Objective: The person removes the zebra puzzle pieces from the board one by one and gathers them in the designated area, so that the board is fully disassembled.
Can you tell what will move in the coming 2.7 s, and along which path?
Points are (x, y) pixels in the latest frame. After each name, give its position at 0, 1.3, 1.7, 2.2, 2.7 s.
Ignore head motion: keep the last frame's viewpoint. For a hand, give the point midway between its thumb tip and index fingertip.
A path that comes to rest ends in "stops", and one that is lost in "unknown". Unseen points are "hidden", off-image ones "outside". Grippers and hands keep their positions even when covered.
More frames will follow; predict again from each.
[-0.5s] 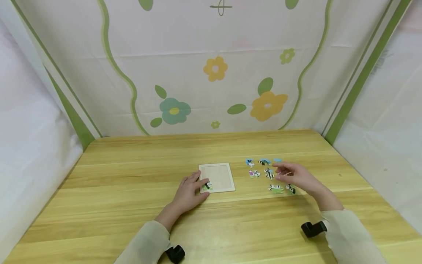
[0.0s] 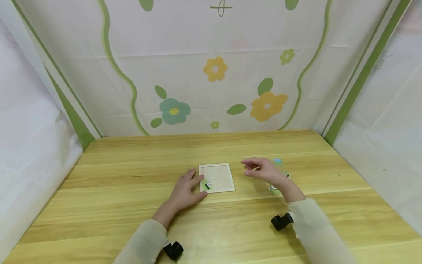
right hand: (243, 169) (209, 188) stops

